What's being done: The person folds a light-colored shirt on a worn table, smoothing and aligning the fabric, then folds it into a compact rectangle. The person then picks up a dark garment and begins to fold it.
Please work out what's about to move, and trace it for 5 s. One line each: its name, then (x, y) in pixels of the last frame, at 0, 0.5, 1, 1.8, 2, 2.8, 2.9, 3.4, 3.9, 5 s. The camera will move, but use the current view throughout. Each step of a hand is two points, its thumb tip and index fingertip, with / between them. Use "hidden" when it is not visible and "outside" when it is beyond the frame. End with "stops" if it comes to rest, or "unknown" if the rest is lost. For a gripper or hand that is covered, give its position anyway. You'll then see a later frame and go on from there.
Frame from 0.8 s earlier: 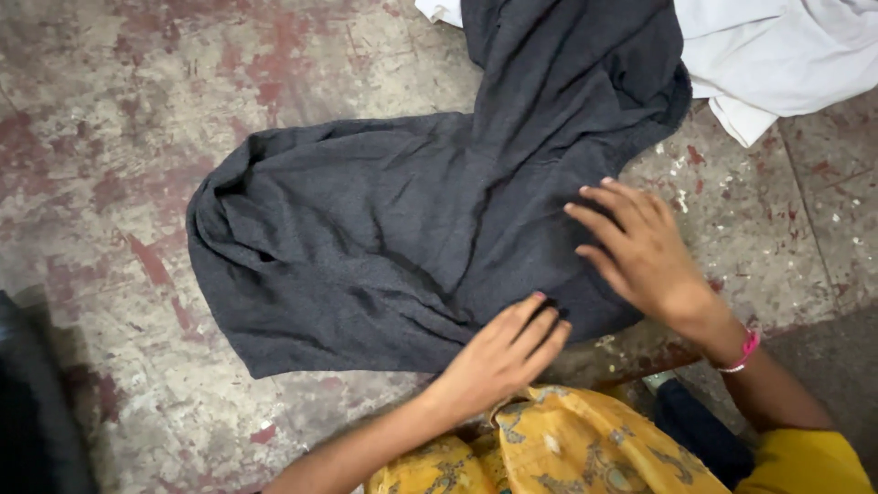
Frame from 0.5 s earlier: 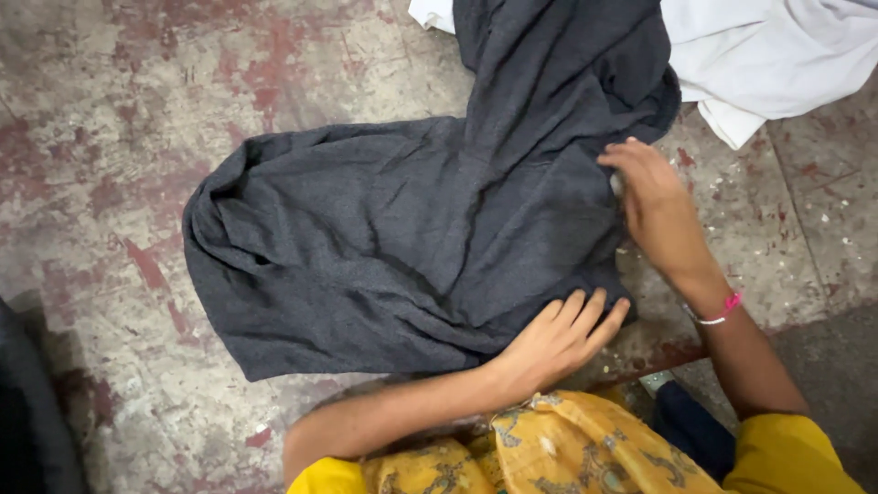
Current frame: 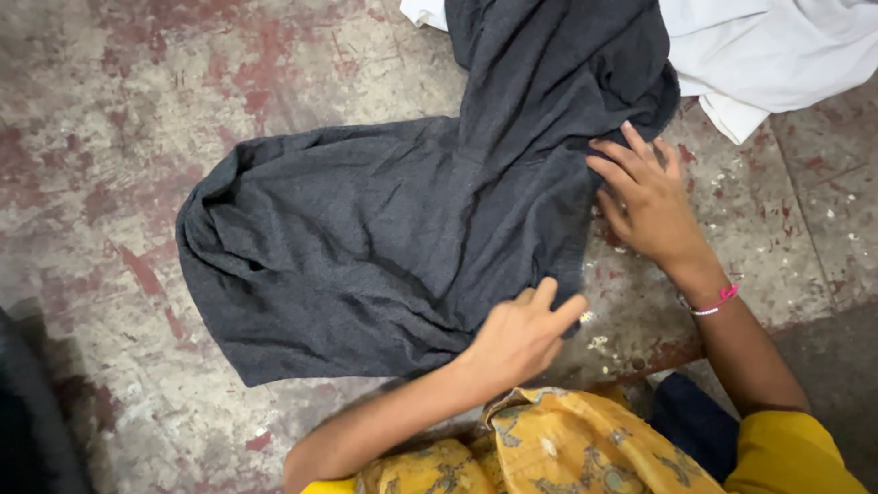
dark gray pants: (460, 192) (457, 189) (451, 185) (440, 190) (438, 189) (429, 196) (420, 196) (426, 205) (424, 202) (419, 194)
left hand: (553, 340)/(575, 309) (490, 291)/(462, 298) (343, 315)/(326, 321) (245, 256)/(207, 246) (248, 251)/(239, 246) (293, 237)/(272, 216) (337, 235)/(326, 215) (405, 194)/(382, 182) (410, 183)/(385, 175) (381, 221)/(396, 171)
right hand: (601, 194)/(591, 161) (610, 179)/(602, 155) (624, 179)/(626, 163) (637, 204)/(634, 164) (655, 195)/(641, 168) (473, 213)/(455, 173) (449, 216)/(437, 181) (428, 177)/(432, 157) (424, 165)/(428, 151) (436, 192)/(437, 147)

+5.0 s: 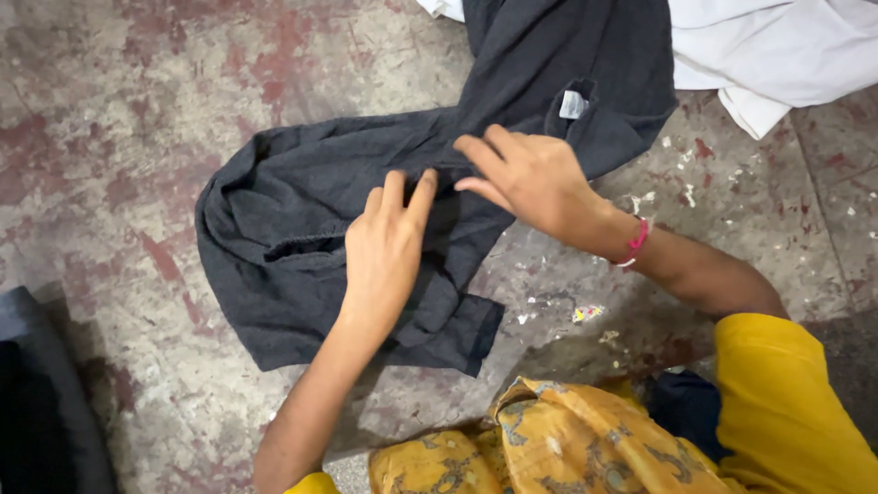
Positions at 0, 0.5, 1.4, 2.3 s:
dark gray pants: (446, 192) (456, 181) (408, 200) (442, 188)
left hand: (408, 217)/(426, 168) (429, 184)/(420, 138) (467, 126)/(423, 66) (533, 108)/(480, 62)
right hand: (463, 190)/(467, 146) (543, 186)/(547, 151) (539, 226)/(540, 181) (526, 254)/(568, 193)

